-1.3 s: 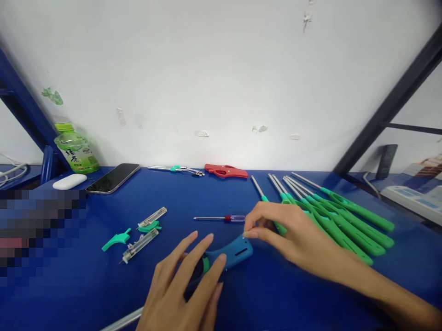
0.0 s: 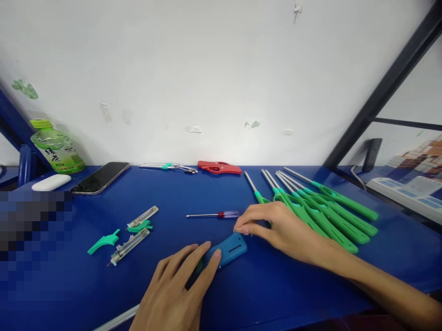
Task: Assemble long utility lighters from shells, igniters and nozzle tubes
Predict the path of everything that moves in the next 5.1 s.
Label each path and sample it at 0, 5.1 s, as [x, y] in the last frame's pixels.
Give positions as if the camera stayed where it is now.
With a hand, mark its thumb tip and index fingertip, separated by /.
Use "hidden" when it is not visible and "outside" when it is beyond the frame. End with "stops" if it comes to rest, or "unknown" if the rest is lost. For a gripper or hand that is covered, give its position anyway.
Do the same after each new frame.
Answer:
small screwdriver with purple and red handle: [217, 215] [245, 213]
right hand: [238, 228]/[234, 233] [249, 206]/[231, 193]

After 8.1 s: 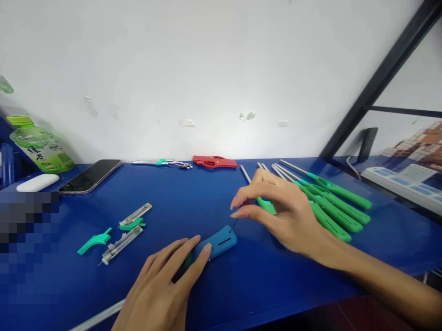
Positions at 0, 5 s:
blue utility lighter: [208, 247] [258, 253]
small screwdriver with purple and red handle: [237, 219] [204, 203]
red lighter shell half: [215, 163] [199, 254]
left hand: [178, 277]/[210, 246] [162, 269]/[186, 248]
right hand: [234, 211]/[232, 211] [209, 202]/[207, 199]

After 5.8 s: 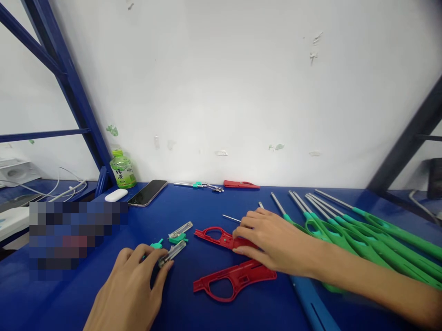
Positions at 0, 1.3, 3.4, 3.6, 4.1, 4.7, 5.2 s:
red lighter shell half: [235, 278] [235, 278] [227, 285] [231, 281] [238, 279] stops
metal nozzle tube with green collar and wired igniter: [198, 185] [198, 185] [195, 277] [183, 283] [187, 294] [181, 293] [187, 291]
clear plastic fuel tank: [173, 252] [182, 260] [185, 260] stops
left hand: [170, 259]/[168, 256] [173, 263]/[177, 260] [182, 290]/[195, 259] [172, 296]/[187, 265] [180, 297]/[199, 274] [180, 299]/[207, 275] [182, 297]/[206, 277]
right hand: [235, 252]/[241, 246] [235, 251]/[238, 241] [222, 266]/[232, 247] [246, 284]/[262, 267] [251, 281]/[249, 268] stops

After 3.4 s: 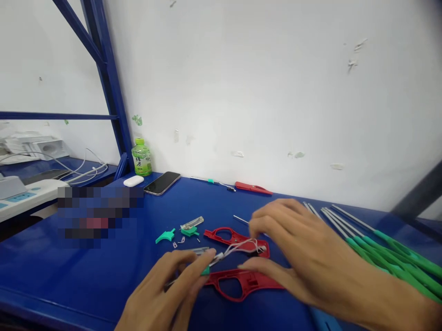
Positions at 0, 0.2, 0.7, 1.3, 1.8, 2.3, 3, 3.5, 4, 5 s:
metal nozzle tube with green collar and wired igniter: [205, 269] [193, 273] [195, 283] [190, 281] [195, 281] [195, 281] [198, 282] [196, 283] [194, 284] [203, 285]
left hand: [196, 278]/[210, 251] [186, 282]/[202, 255] [191, 285]/[210, 267] [190, 287]/[217, 269] [192, 285]/[217, 270] [194, 283]/[210, 265] [195, 288]/[208, 269] [196, 282]/[209, 271] [198, 293]/[208, 266] [203, 285]/[215, 280]
right hand: [241, 261]/[251, 245] [261, 285]/[276, 272] [261, 284]/[258, 271] [261, 283]/[258, 271] [262, 284]/[259, 271] [261, 282]/[258, 270] [263, 284]/[256, 266] [263, 282]/[259, 274] [263, 282]/[259, 275] [253, 278]/[255, 274]

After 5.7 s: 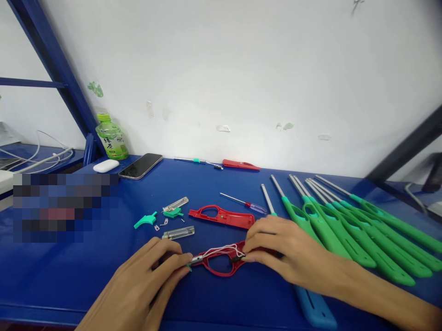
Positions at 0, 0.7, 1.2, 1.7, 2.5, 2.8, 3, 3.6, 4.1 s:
red lighter shell half: [235, 257] [235, 257] [235, 257] [236, 257] [243, 261] [244, 261] [244, 263] [246, 268] [245, 270]
metal nozzle tube with green collar and wired igniter: [188, 264] [181, 265] [180, 265] [181, 263] [152, 271] [155, 271] [155, 271] [156, 272] [154, 275]
green plastic trigger: [146, 221] [146, 221] [146, 220] [167, 227] [228, 260] [230, 262] [231, 265] stops
left hand: [185, 267]/[198, 258] [158, 240]/[166, 231] [144, 222]/[144, 213] [147, 229]/[156, 223] [207, 263]/[221, 254] [208, 264]/[225, 258] [210, 266]/[226, 261] stops
right hand: [245, 256]/[243, 258] [247, 258]/[243, 259] [247, 258]/[245, 260] [248, 258]/[245, 261] [250, 252]/[246, 253] [251, 260]/[245, 259] [253, 259]/[246, 260] [261, 255]/[249, 259] [255, 261]/[246, 261]

